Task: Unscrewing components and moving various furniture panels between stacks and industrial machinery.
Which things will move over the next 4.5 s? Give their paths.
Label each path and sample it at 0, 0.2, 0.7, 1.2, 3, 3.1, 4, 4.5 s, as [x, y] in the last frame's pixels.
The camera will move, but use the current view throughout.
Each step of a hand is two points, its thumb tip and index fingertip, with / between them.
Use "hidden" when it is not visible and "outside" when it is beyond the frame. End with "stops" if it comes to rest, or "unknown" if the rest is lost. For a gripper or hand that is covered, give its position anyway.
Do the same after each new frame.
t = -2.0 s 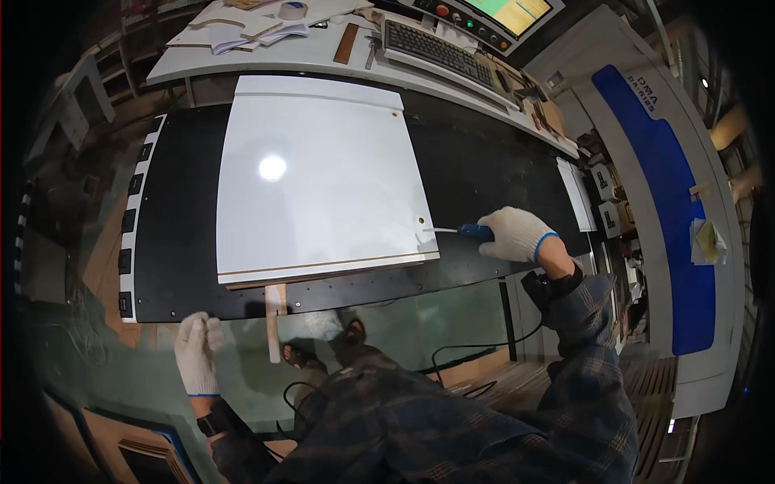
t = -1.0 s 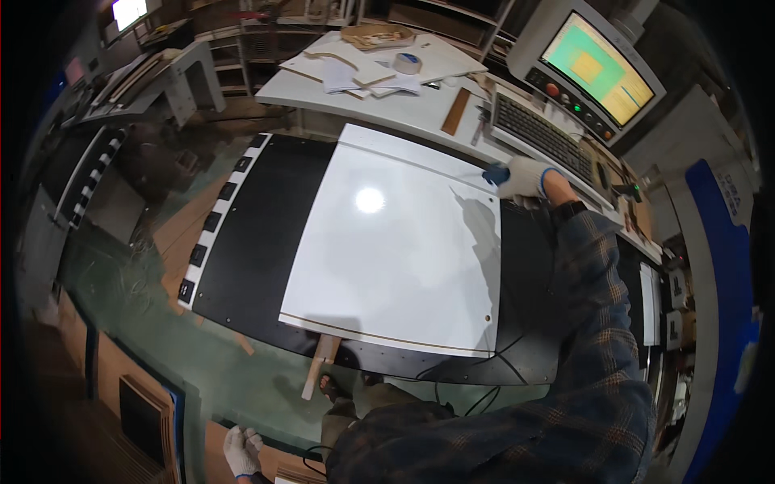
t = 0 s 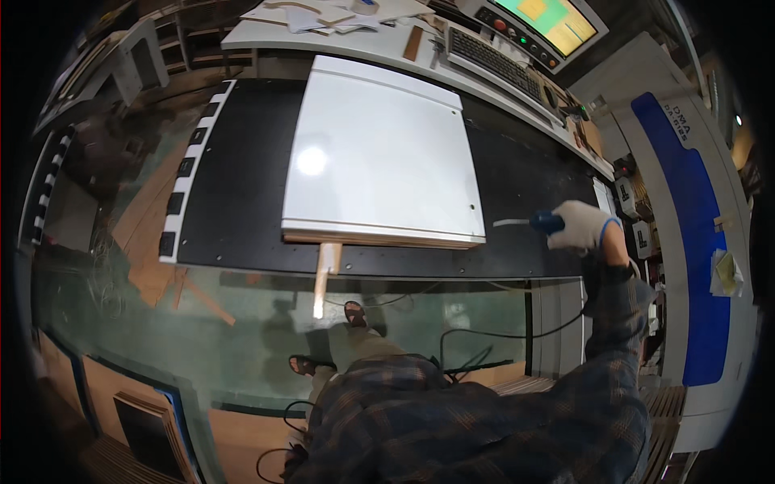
blue air blow gun: [542, 223] [496, 251] [355, 265] [351, 257] hidden hidden hidden hidden
left hand: [306, 422]/[303, 424] [278, 414]/[272, 414] [268, 412]/[273, 410] [290, 443]/[295, 441] [97, 396]/[98, 398] [91, 382]/[94, 383] [42, 319]/[43, 318] unknown
right hand: [554, 246]/[562, 241] [501, 274]/[504, 260] [364, 280]/[365, 264] [344, 271]/[353, 272] unknown

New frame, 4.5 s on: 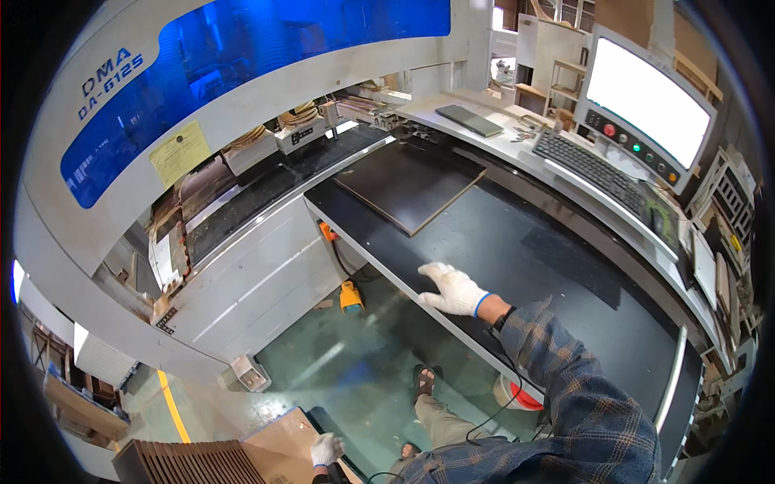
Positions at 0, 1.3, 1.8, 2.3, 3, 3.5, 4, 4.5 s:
glossy dark brown panel: [409, 181] [419, 259] [468, 305] [545, 364] [646, 385] [654, 389] stops
left hand: [330, 435]/[331, 433] [335, 270]/[338, 272] [376, 310]/[388, 302] [454, 344]/[461, 337] [610, 375]/[615, 363] [593, 393]/[577, 390] [592, 446]/[593, 434] outside
right hand: [421, 298]/[423, 269] [418, 348]/[433, 324] [475, 412]/[468, 407] [568, 443]/[562, 435] [644, 442]/[644, 440] [595, 457]/[587, 452] outside outside

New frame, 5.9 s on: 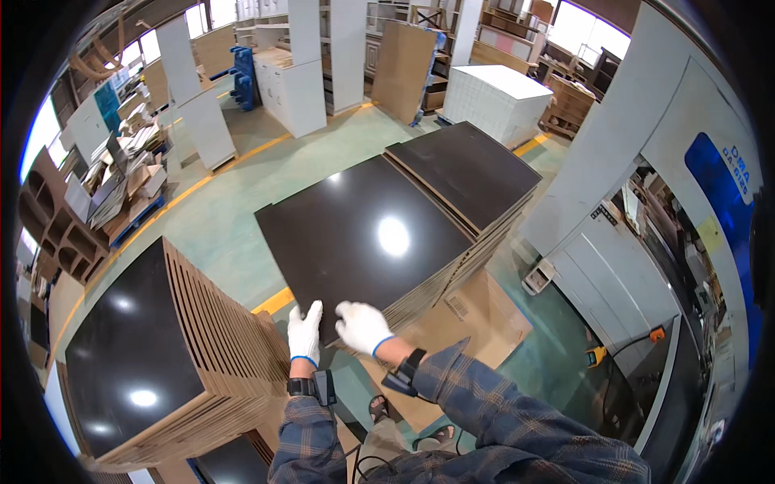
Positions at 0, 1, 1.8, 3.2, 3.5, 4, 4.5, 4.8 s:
glossy dark brown panel: [361, 240] [492, 363] [671, 419] [693, 334] [695, 329] [695, 342] stops
left hand: [318, 303]/[309, 302] [335, 426]/[326, 398] [592, 300]/[589, 300] [640, 305]/[637, 298] [669, 325]/[677, 320] [675, 336]/[682, 333] stops
right hand: [339, 320]/[345, 315] [537, 409]/[528, 410] [648, 456]/[648, 454] [677, 313]/[673, 311] [676, 354]/[681, 360] [679, 363]/[683, 368] [680, 363]/[684, 368] [683, 373]/[686, 382]

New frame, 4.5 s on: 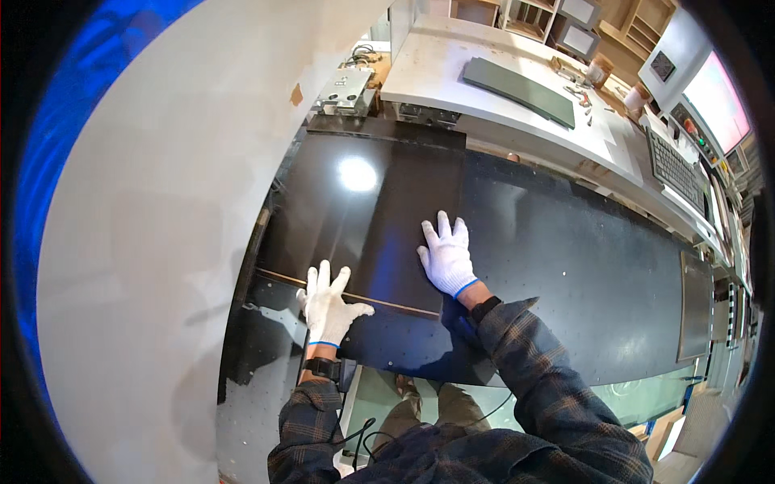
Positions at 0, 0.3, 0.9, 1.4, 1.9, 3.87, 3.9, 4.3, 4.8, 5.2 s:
blue air blow gun: hidden hidden hidden hidden hidden [722, 340] [720, 329] [697, 273] [700, 299] [712, 296]
glossy dark brown panel: [367, 212] [366, 216] [366, 231] [367, 221] [398, 197] stops
left hand: [366, 313]/[344, 271] [365, 311]/[341, 268] [370, 304]/[345, 271] [367, 308]/[343, 276] [360, 299]/[344, 267] [669, 338]/[671, 320] [669, 339]/[671, 321] [657, 346]/[655, 337] [659, 325]/[654, 317] [672, 309]/[666, 300]
right hand: [422, 250]/[428, 222] [448, 233]/[467, 211] [435, 226]/[441, 207] [432, 233]/[439, 213] [440, 253]/[446, 236] [720, 345]/[720, 339] [723, 335]/[722, 329] [705, 285]/[704, 281] [709, 305]/[707, 304] [707, 300]/[702, 297]

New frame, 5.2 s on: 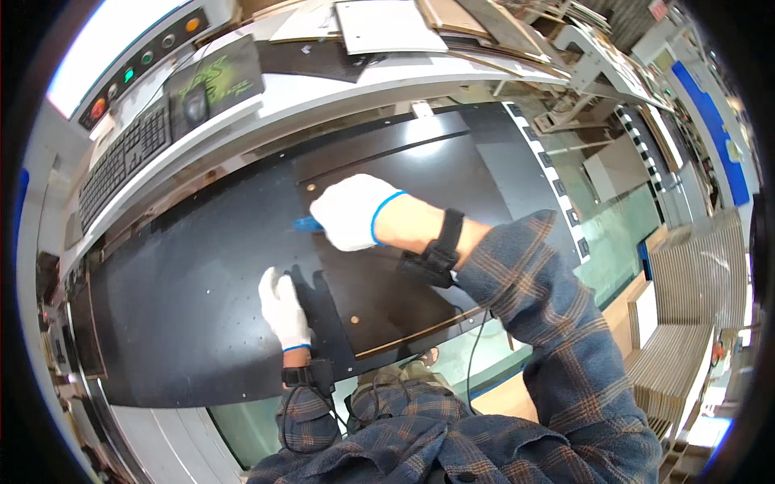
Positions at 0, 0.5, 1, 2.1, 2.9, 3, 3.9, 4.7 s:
blue air blow gun: [309, 224] [538, 305] [491, 322] hidden hidden hidden hidden hidden
left hand: [284, 279]/[270, 269] [277, 279]/[268, 267] [435, 303]/[417, 284] [659, 279]/[656, 275] [686, 237]/[683, 234] [687, 232]/[684, 230] [681, 168]/[679, 164] [684, 175]/[681, 175]
right hand: [339, 226]/[339, 220] [555, 314]/[547, 308] [494, 334]/[496, 316] [634, 316]/[629, 314] [675, 257]/[671, 254] [677, 249]/[673, 247] [686, 168]/[685, 164] [670, 146]/[671, 140]

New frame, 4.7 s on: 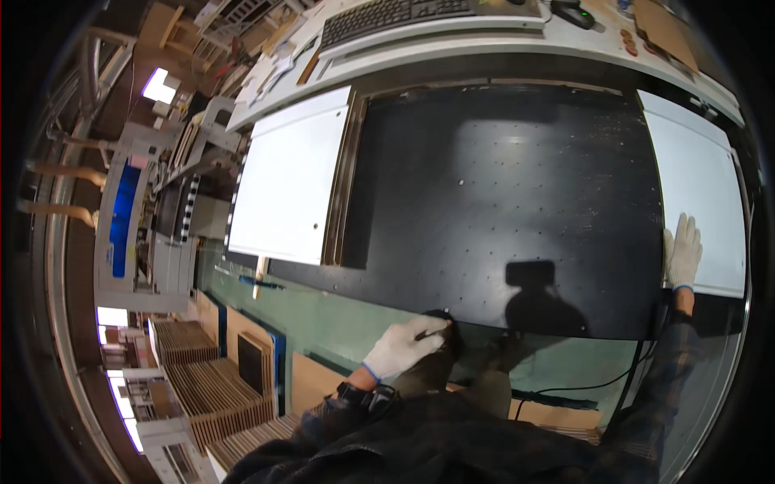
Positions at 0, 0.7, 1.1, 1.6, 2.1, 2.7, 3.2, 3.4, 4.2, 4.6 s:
glossy white panel: [699, 194] [595, 293] [563, 295] [318, 208] [281, 182] hidden hidden hidden hidden hidden
left hand: [437, 339]/[438, 327] [512, 341]/[516, 343] [464, 341]/[467, 335] [263, 285]/[273, 269] [274, 256]/[278, 269] [415, 346]/[420, 343] outside outside unknown
right hand: [668, 233]/[684, 215] [656, 351]/[676, 347] [647, 342]/[637, 358] [455, 215]/[457, 219] [358, 179]/[382, 189] outside unknown

